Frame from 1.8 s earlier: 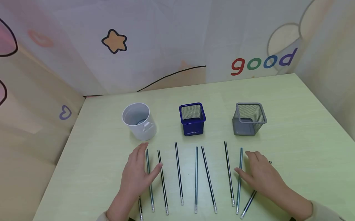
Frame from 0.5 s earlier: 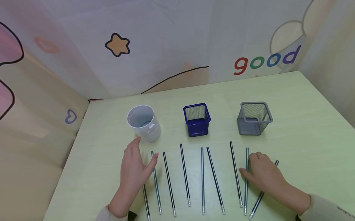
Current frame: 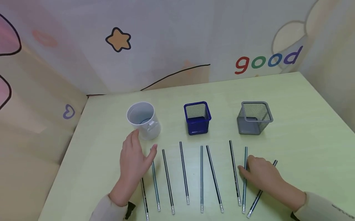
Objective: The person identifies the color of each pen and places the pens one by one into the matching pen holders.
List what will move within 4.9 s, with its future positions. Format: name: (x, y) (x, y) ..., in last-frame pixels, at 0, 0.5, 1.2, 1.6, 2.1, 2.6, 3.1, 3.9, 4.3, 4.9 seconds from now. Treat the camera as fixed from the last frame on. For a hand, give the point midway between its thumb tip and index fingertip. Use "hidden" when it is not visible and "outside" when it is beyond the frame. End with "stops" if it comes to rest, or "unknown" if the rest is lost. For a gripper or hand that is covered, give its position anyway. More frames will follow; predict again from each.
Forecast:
teal pencil: (245, 180) (246, 180) (250, 180) (252, 181) (252, 181) (253, 181) (253, 181) (254, 177) (256, 171) (256, 166)
left hand: (150, 136) (147, 130) (144, 125) (143, 122) (141, 118) (143, 117) unknown
right hand: (242, 166) (244, 165) (244, 165) (245, 165) (246, 165) (246, 165) (246, 166) (247, 163) (249, 158) (249, 155)

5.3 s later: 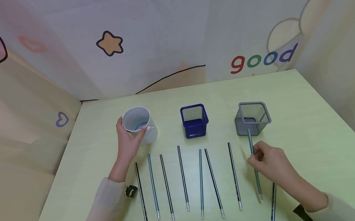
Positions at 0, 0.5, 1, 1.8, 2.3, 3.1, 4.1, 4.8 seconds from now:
teal pencil: (255, 165) (252, 161) (246, 157) (234, 150) (227, 146) (213, 142) (200, 138) (193, 135)
right hand: (249, 154) (248, 152) (243, 149) (234, 144) (227, 141) (213, 139) (200, 136) (191, 134)

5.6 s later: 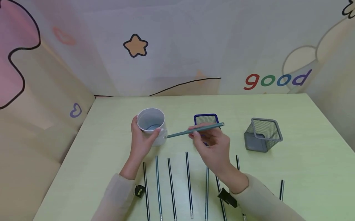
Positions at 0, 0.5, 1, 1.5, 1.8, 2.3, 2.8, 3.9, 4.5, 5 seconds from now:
teal pencil: (195, 131) (190, 127) (182, 125) (176, 123) (174, 123) (170, 123) (166, 122) (161, 124) stops
right hand: (194, 129) (189, 126) (183, 124) (178, 122) (176, 122) (173, 123) (169, 122) (165, 123) (165, 123) (169, 122)

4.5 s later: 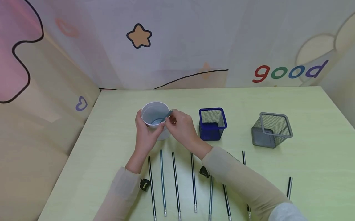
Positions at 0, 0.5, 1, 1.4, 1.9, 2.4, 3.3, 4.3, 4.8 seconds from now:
right hand: (170, 118) (173, 117) (176, 117) (181, 119) (188, 122) (193, 127) (203, 137) (207, 149) (209, 156)

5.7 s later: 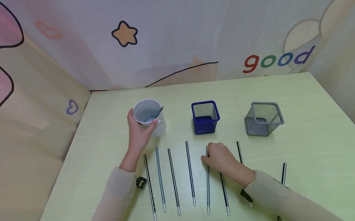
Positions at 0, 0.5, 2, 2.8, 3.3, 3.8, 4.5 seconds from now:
teal pencil: (208, 180) (208, 180) (210, 178) (211, 173) (211, 170) (209, 166) (208, 158)
right hand: (206, 154) (207, 157) (205, 160) (206, 155) (206, 152) (205, 149) (208, 143)

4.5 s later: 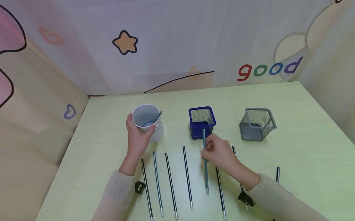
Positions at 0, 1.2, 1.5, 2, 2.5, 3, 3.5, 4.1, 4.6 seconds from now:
teal pencil: (205, 161) (205, 151) (203, 148) (203, 141) (204, 133) (201, 126) (198, 120) (193, 115) (187, 110)
right hand: (205, 147) (204, 140) (204, 138) (206, 134) (207, 128) (205, 122) (203, 116) (198, 111) (192, 108)

